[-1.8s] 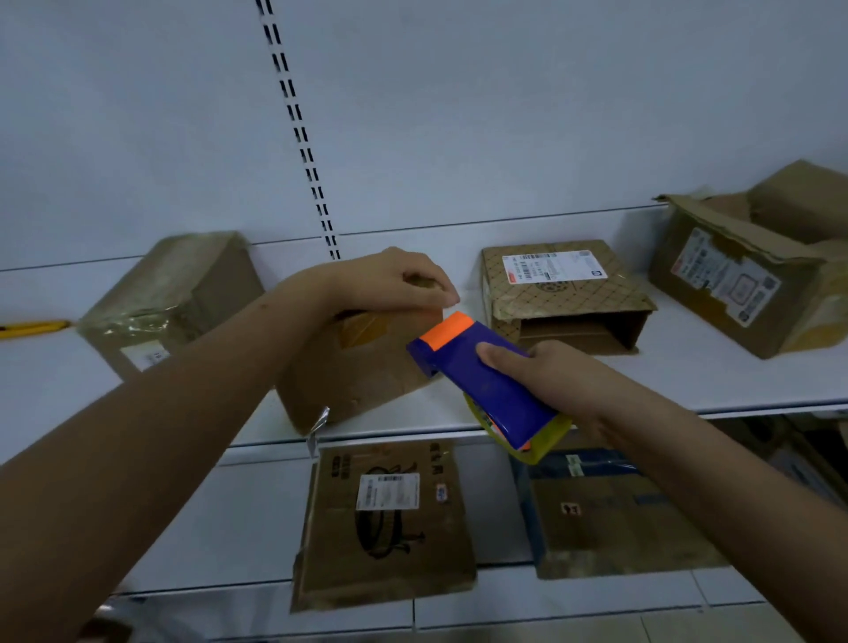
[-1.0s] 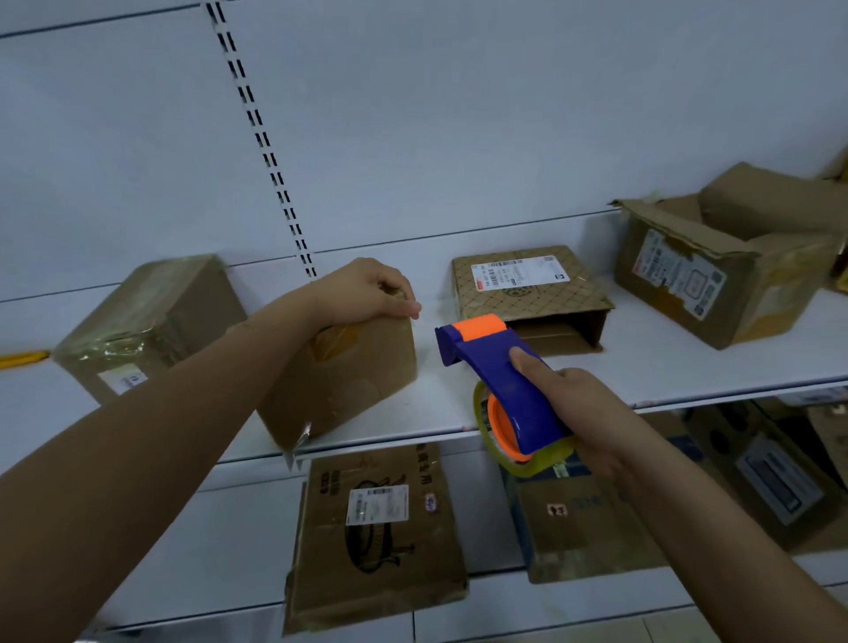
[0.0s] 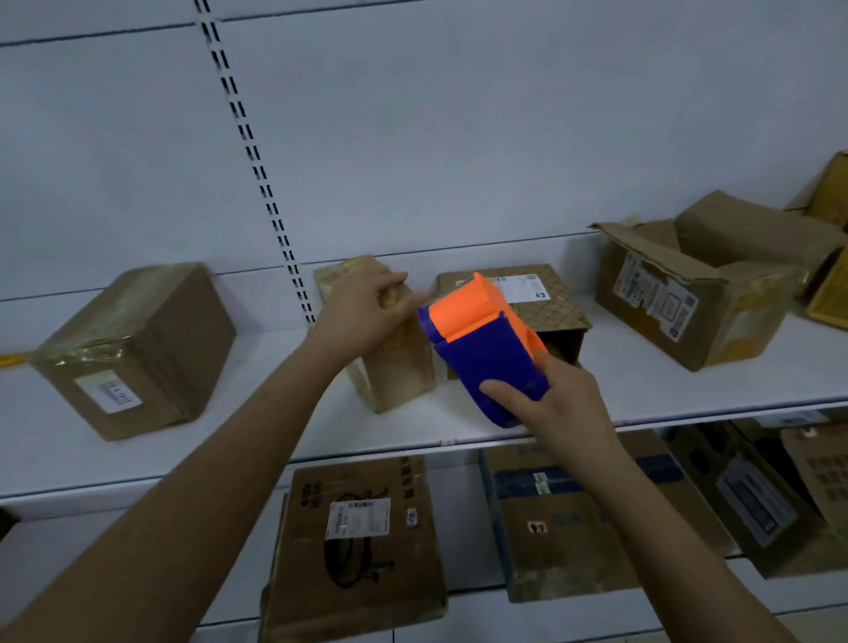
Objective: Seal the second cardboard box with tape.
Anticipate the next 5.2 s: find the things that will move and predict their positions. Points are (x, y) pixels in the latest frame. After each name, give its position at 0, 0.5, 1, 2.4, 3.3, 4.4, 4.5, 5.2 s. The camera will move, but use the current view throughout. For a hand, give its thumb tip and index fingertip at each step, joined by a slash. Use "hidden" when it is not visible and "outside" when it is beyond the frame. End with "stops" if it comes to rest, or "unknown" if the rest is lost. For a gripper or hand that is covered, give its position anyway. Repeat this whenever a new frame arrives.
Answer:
blue and orange tape dispenser: (482, 345) (489, 361) (459, 374) (475, 280) (473, 281) (448, 303) (444, 305) (442, 295)
narrow taped cardboard box: (379, 334) (377, 319) (377, 319) (377, 319) (377, 319) (348, 320) stops
left hand: (427, 294)/(411, 285) (424, 366)/(446, 326) (375, 366)/(388, 353) (326, 344)/(332, 341) (326, 279)/(316, 246) (353, 291)/(345, 306) (370, 285)/(358, 293) (380, 299)/(367, 281)
right hand: (487, 383)/(498, 363) (474, 406)/(503, 384) (469, 418)/(497, 392) (473, 283)/(487, 279) (465, 290)/(482, 286) (416, 306)/(464, 295) (412, 307)/(463, 292) (421, 282)/(473, 288)

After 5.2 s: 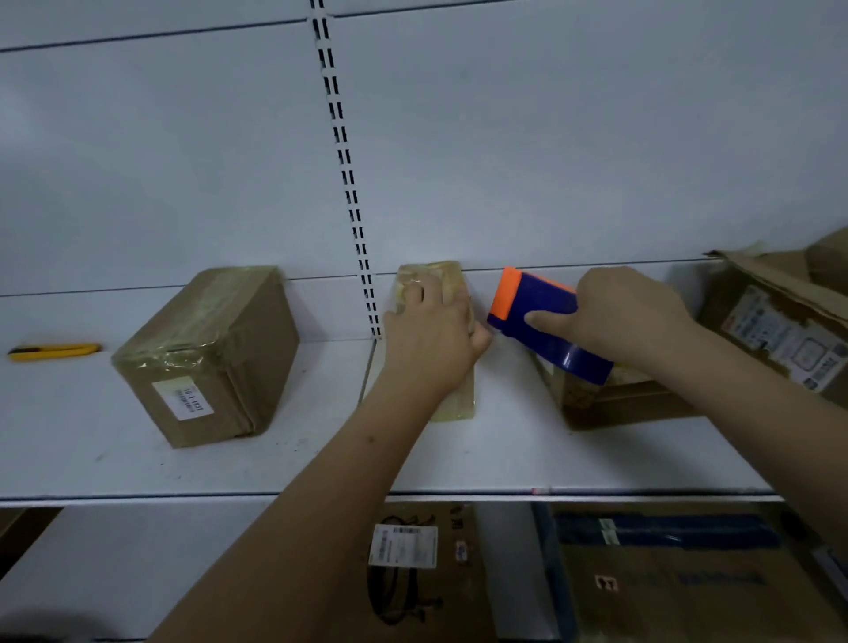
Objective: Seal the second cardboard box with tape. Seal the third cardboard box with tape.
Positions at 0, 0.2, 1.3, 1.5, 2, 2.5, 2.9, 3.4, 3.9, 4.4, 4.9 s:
blue and orange tape dispenser: (550, 323) (563, 316) (665, 411) (685, 425) (690, 448) (755, 440) (751, 439) (769, 453) (768, 457) (831, 491) outside
lattice-patterned cardboard box: (617, 374) (617, 374) (617, 374) (617, 374) (617, 374) (617, 374) (617, 374) (617, 374) (617, 374) (617, 374) (648, 349)
left hand: (477, 322)/(454, 299) (468, 318)/(460, 308) (623, 427)/(649, 368) (638, 410)/(652, 396) (651, 424)/(643, 429) (622, 404)/(616, 397) (652, 457)/(677, 415) (682, 571)/(708, 451) (683, 560)/(730, 469) (605, 393)/(611, 337) (580, 311)/(585, 310)
right hand: (526, 307)/(589, 318) (553, 304)/(604, 336) (660, 465)/(687, 413) (672, 466)/(695, 420) (664, 496)/(719, 480) (723, 473)/(807, 500) (721, 452)/(770, 488) (809, 433)/(737, 460) (751, 451)/(753, 480) (828, 478)/(802, 496) outside

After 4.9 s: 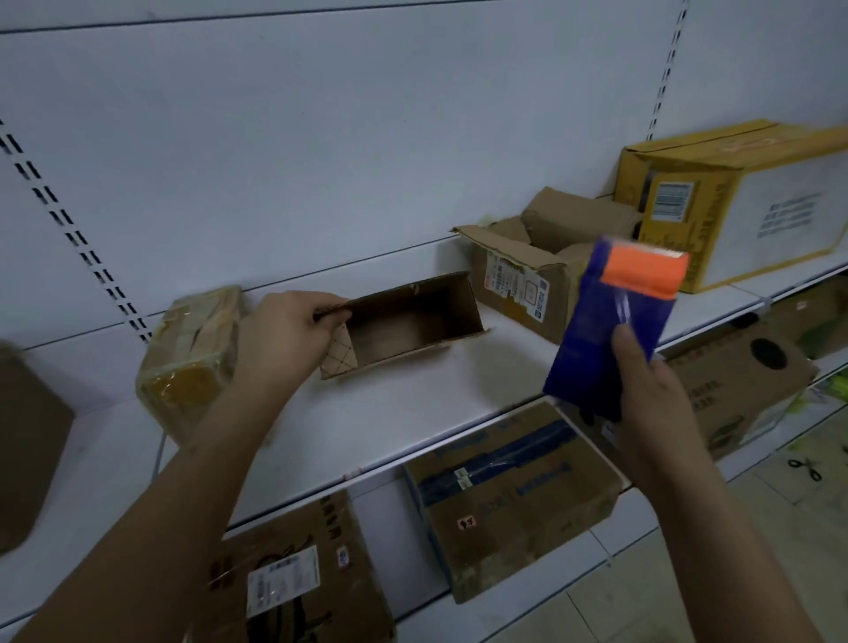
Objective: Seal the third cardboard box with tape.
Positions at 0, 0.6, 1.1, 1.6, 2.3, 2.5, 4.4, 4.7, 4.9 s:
blue and orange tape dispenser: (616, 327) (546, 251) (508, 289) (545, 306) (510, 220) (481, 227) (368, 199) (359, 206) (352, 210)
lattice-patterned cardboard box: (400, 323) (410, 344) (388, 361) (383, 340) (370, 354) (369, 360) (363, 323) stops
left hand: (342, 306)/(349, 303) (348, 312)/(373, 296) (415, 436)/(424, 322) (347, 315)/(360, 314) (382, 306)/(384, 290) (368, 322)/(378, 289) (296, 161)/(292, 142) (201, 86)/(210, 85) (166, 130)/(177, 131)
right hand: (624, 323)/(587, 349) (562, 242)/(533, 234) (511, 263)/(493, 267) (554, 294)/(532, 296) (508, 238)/(475, 233) (480, 238)/(460, 235) (316, 149)/(370, 200) unknown

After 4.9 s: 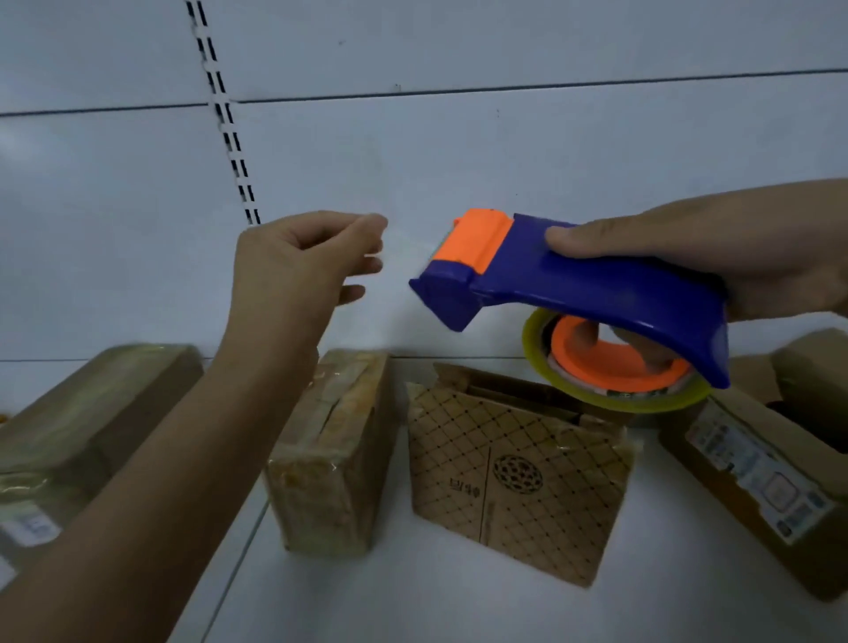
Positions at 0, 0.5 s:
blue and orange tape dispenser: (555, 348) (529, 356)
left hand: (369, 217)/(379, 217) (340, 283)/(348, 285)

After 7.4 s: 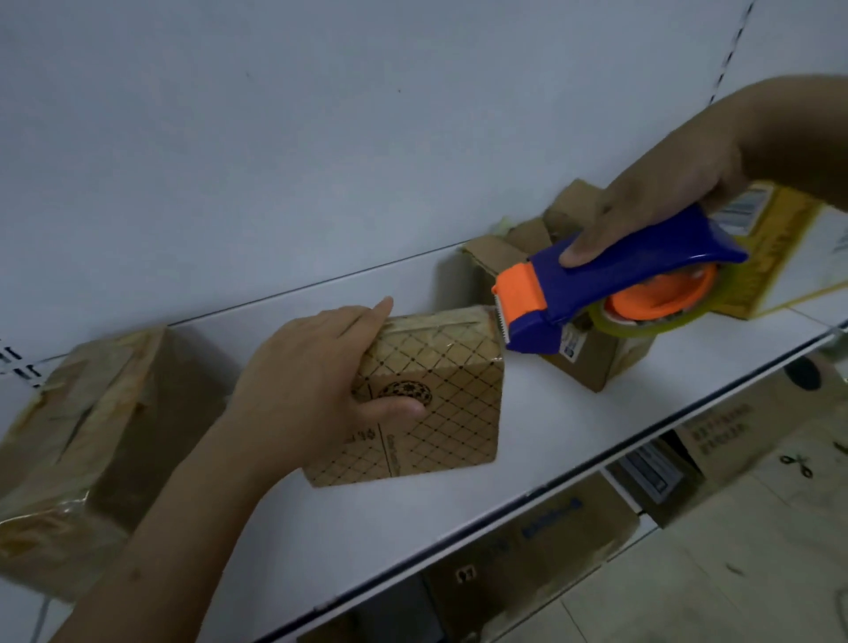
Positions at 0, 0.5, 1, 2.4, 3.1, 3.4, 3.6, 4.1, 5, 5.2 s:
blue and orange tape dispenser: hidden hidden (528, 395) (516, 439) (530, 399) (536, 403) (534, 395) (556, 418) (471, 483) (501, 475)
lattice-patterned cardboard box: (408, 395) (283, 391) (289, 393) (347, 400) (360, 425) (362, 406) (362, 391) (358, 398) stops
left hand: (432, 404)/(392, 298) (364, 437)/(369, 330) (363, 435)/(374, 326) (394, 328)/(374, 346) (467, 484)/(433, 376) (436, 458)/(435, 370) (440, 434)/(422, 356) (472, 466)/(487, 338) (346, 493)/(360, 482) (310, 507)/(316, 499)

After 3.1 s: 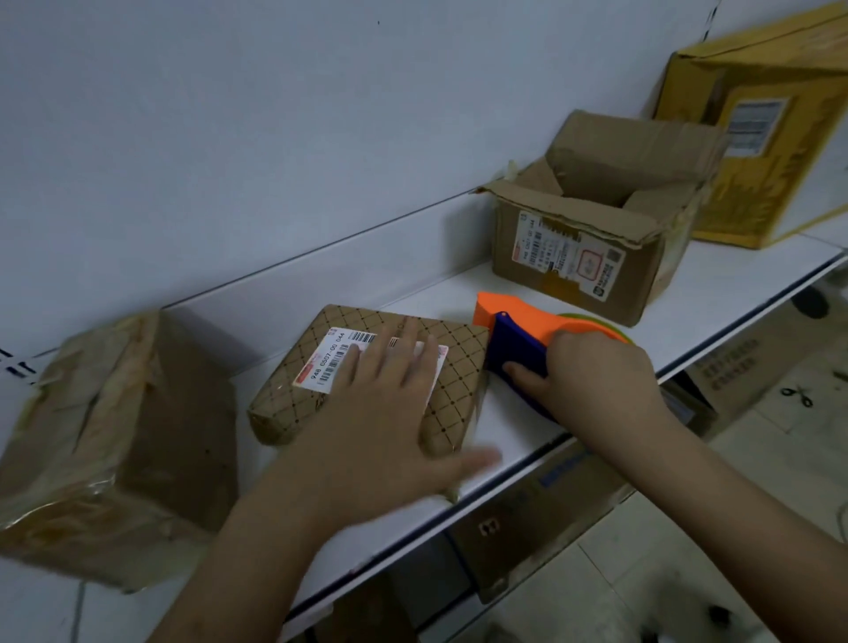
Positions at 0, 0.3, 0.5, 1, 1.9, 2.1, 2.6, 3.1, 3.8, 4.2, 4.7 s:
blue and orange tape dispenser: (546, 347) (552, 350) (549, 342) (574, 363) (492, 436) (523, 425) (524, 480) (530, 499) (502, 510) (497, 459) (481, 460)
lattice-patterned cardboard box: (374, 391) (372, 373) (371, 357) (368, 365) stops
left hand: (492, 436)/(443, 334) (455, 416)/(445, 327) (458, 390)/(430, 315) (497, 416)/(500, 283) (369, 456)/(382, 445) (333, 474)/(338, 466) (334, 462)/(320, 406) (353, 401)/(351, 388) (343, 457)/(350, 446) (466, 563)/(464, 449) (497, 561)/(445, 429)
right hand: (503, 350)/(558, 371) (503, 353)/(560, 372) (514, 349)/(573, 366) (557, 402)/(595, 377) (513, 495)/(526, 431) (529, 475)/(559, 432) (513, 544)/(555, 491) (525, 566)/(573, 530) (503, 575)/(522, 529) (497, 492)/(506, 470) (503, 473)/(483, 472)

